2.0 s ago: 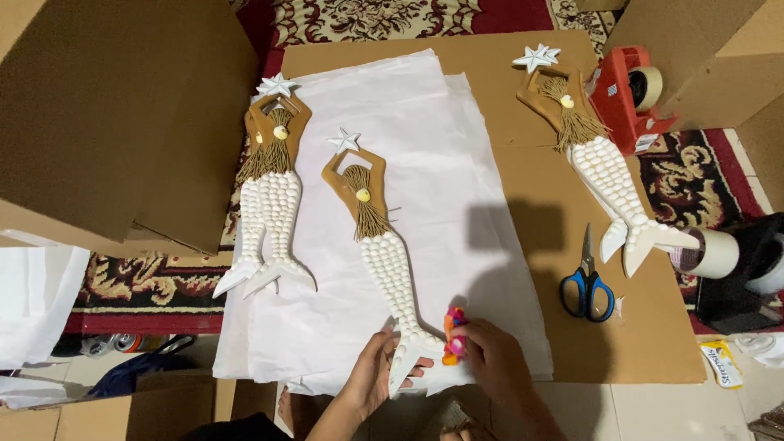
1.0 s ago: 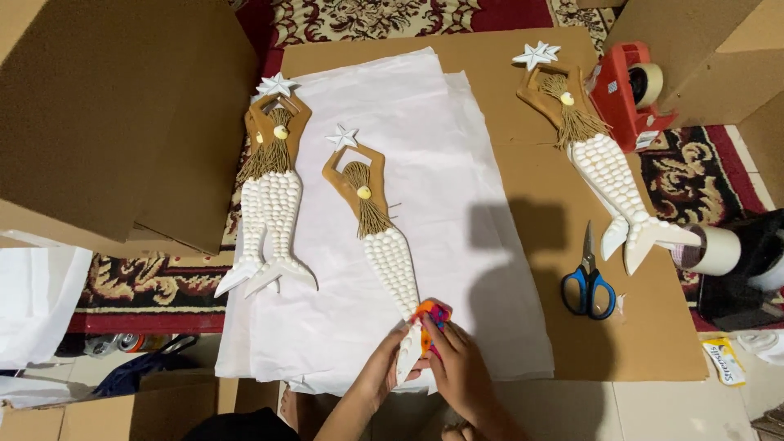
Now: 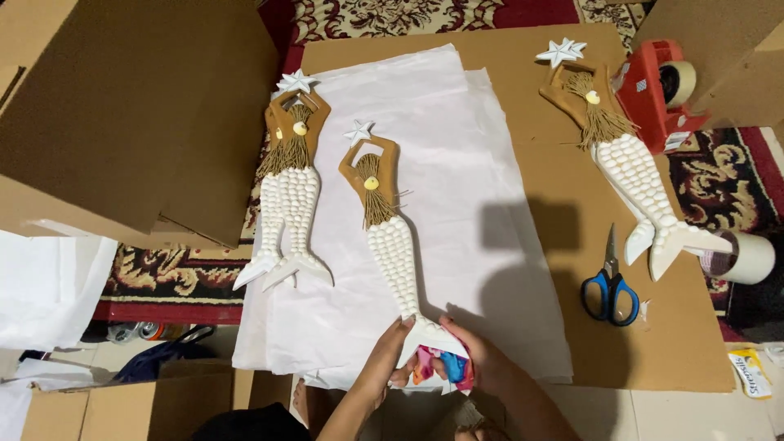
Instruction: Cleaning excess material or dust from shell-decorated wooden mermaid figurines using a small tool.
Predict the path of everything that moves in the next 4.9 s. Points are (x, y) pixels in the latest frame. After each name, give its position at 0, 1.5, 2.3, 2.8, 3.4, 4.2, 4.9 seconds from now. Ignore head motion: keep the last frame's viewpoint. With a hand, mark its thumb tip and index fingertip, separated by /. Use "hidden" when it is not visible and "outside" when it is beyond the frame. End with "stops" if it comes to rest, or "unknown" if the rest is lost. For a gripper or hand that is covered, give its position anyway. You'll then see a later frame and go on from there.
colorful floral cloth: (442, 366) (431, 309) (438, 311) (455, 338) (410, 315) (396, 351) (400, 339)
left hand: (414, 317)/(422, 333) (412, 320)/(423, 321) (426, 346)/(406, 319) (461, 376)/(443, 312) (412, 338)/(417, 301) (404, 361)/(407, 345) (407, 358)/(408, 344)
right hand: (442, 318)/(430, 366) (465, 348)/(453, 335) (474, 342)/(478, 346) (462, 351)/(463, 354) (436, 362)/(425, 332) (449, 346)/(429, 333) (450, 347)/(429, 333)

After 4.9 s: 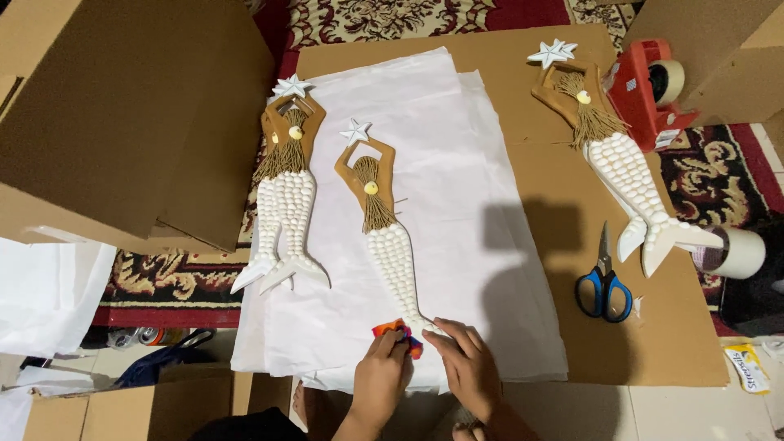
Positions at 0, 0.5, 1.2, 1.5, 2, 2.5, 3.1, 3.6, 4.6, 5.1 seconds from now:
colorful floral cloth: (398, 338) (384, 373) (393, 341) (411, 352) (368, 331) (394, 329) (378, 359) (348, 320) (375, 353) (406, 359)
left hand: (406, 358)/(406, 343) (371, 386)/(378, 396) (388, 334)/(396, 322) (394, 350)/(403, 329) (357, 335)/(360, 319) (393, 332)/(403, 319) (374, 356)/(385, 336) (348, 328)/(349, 306) (379, 356)/(388, 338) (387, 320)/(393, 322)
right hand: (447, 346)/(426, 331) (454, 345)/(427, 332) (445, 351)/(419, 323) (462, 344)/(433, 316) (459, 340)/(446, 318) (449, 344)/(435, 322) (455, 338)/(446, 315) (448, 341)/(441, 321) (453, 342)/(447, 324) (434, 358)/(431, 336)

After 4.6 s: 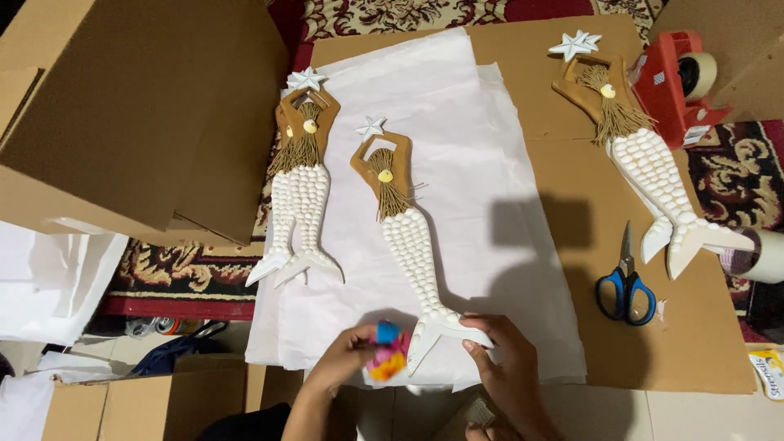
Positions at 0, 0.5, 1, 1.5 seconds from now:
wooden mermaid figurine with white shell tail: (407, 235) (399, 243) (401, 246) (417, 252)
colorful floral cloth: (387, 350) (418, 358) (413, 374) (426, 383)
left hand: (392, 354)/(401, 336) (401, 318)/(406, 320) (401, 324)/(415, 353) (417, 330)/(418, 358)
right hand: (468, 342)/(462, 324) (448, 358)/(445, 336) (435, 343)/(419, 326) (436, 352)/(429, 354)

